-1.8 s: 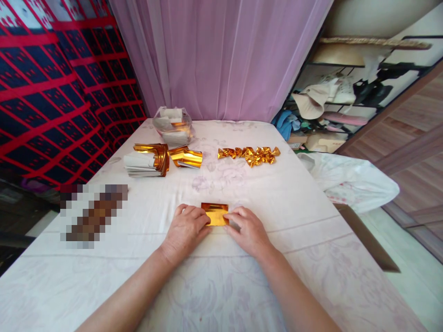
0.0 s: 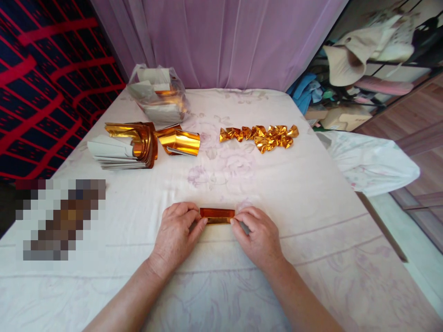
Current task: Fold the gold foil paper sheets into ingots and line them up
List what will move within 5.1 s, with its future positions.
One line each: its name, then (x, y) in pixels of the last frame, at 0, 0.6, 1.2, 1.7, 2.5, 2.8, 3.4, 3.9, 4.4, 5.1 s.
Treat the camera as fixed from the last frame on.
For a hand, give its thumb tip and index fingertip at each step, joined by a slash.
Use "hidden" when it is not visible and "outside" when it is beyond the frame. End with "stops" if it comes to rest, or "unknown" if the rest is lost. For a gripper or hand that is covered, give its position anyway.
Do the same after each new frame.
left hand: (203, 218)/(201, 223) (204, 217)/(199, 223) (203, 218)/(199, 223) (203, 217)/(198, 223) (210, 220)/(207, 215) (207, 220)/(206, 215) (213, 217)/(206, 214) (201, 216)/(201, 212) (200, 215)/(201, 210) (223, 240)/(228, 223)
right hand: (235, 218)/(234, 224) (234, 216)/(235, 222) (234, 216)/(235, 222) (233, 215)/(235, 219) (220, 219)/(229, 216) (230, 217)/(229, 216) (233, 215)/(229, 214) (229, 222)/(225, 210) (219, 232)/(220, 210) (224, 232)/(226, 209)

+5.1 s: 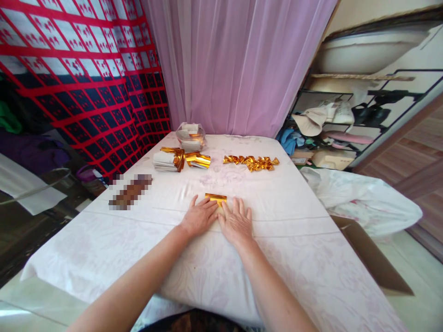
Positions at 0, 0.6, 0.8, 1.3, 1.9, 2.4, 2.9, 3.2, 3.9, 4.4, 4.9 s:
left hand: (218, 215)/(222, 208) (204, 214)/(210, 208) (204, 212)/(209, 208) (205, 214)/(209, 207) (207, 206)/(209, 207) (206, 206)/(209, 207) (206, 206)/(209, 207) (205, 204)/(207, 204) (205, 204)/(206, 190) (208, 214)/(211, 206) (211, 217)/(212, 204)
right hand: (219, 214)/(223, 202) (219, 216)/(223, 203) (219, 216)/(223, 204) (225, 216)/(228, 202) (229, 209)/(228, 202) stops

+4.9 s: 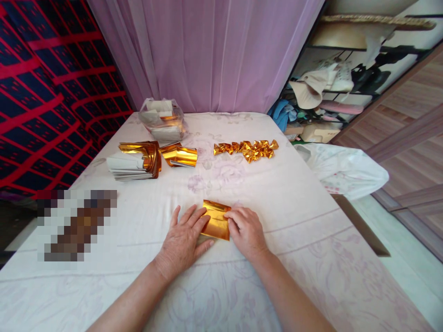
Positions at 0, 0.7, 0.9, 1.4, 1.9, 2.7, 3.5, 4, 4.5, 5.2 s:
left hand: (212, 240)/(210, 220) (209, 230)/(209, 225) (206, 224)/(205, 221) (221, 242)/(225, 227) (221, 245)/(224, 227) (220, 244)/(225, 226) (220, 245)/(223, 227) (220, 245)/(224, 227) (209, 246)/(213, 228) (199, 235)/(201, 228)
right hand: (232, 219)/(226, 220) (228, 227)/(224, 225) (227, 221)/(226, 221) (226, 218)/(226, 220) (227, 217)/(226, 219) (228, 216)/(228, 213) (231, 223)/(228, 218) stops

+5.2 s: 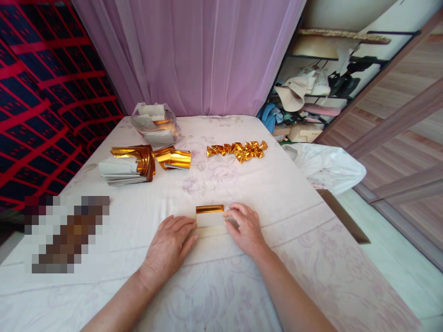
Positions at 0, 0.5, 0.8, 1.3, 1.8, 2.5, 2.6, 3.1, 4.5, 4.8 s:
gold foil paper sheet: (210, 216) (211, 215) (211, 214) (211, 220) (212, 219) (210, 219) (210, 220) (209, 218) (212, 226) (212, 229)
left hand: (195, 235)/(197, 227) (202, 224)/(202, 213) (201, 225)/(201, 218) (198, 228)/(204, 218) (201, 232)/(205, 223) stops
right hand: (228, 221)/(224, 217) (229, 221)/(224, 209) (230, 220)/(226, 215) (231, 228)/(222, 231) (235, 225)/(225, 225) (225, 228)/(217, 229) (225, 230)/(217, 230) (219, 231)/(215, 231) (225, 222)/(223, 213) (226, 223)/(222, 214)

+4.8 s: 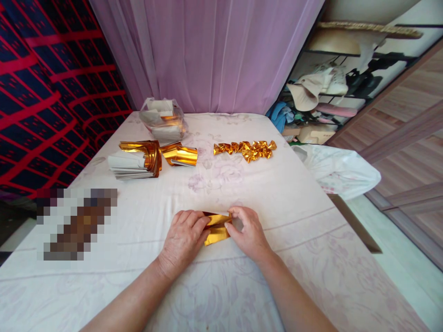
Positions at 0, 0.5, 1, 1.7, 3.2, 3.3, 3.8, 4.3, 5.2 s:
gold foil paper sheet: (217, 228) (211, 216) (214, 227) (216, 225) (217, 221) stops
left hand: (207, 228)/(210, 220) (216, 236)/(209, 237) (206, 221)/(209, 230) (212, 236)/(215, 228) (209, 237)/(211, 232) (208, 234)/(209, 234) (207, 223)/(211, 219) (213, 237)/(218, 225) (220, 250)/(222, 229)
right hand: (231, 222)/(228, 213) (221, 234)/(211, 228) (232, 222)/(231, 215) (229, 222)/(227, 213) (228, 235)/(223, 229) (229, 232)/(225, 231) (229, 220)/(230, 227) (228, 219)/(231, 228) (229, 219)/(230, 222)

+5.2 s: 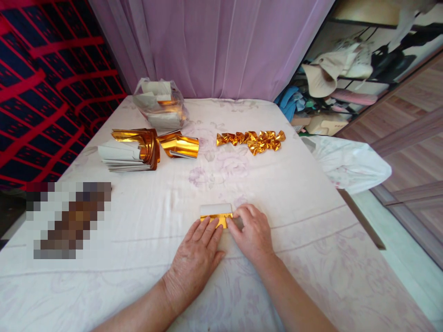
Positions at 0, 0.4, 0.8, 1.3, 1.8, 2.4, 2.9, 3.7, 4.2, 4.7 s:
left hand: (222, 249)/(224, 227) (223, 249)/(223, 226) (222, 250)/(221, 227) (218, 253)/(220, 229) (200, 255)/(203, 232) (205, 257)/(205, 232) (209, 258)/(211, 238) (213, 237)/(212, 234) (208, 231)/(209, 231) (207, 229)/(206, 230)
right hand: (232, 216)/(233, 219) (230, 218)/(231, 219) (231, 222)/(230, 220) (232, 223)/(229, 219) (233, 222)/(228, 218) (214, 251)/(211, 224) (233, 236)/(223, 225) (216, 239)/(212, 236) (218, 235)/(216, 236) (219, 229)/(217, 233)

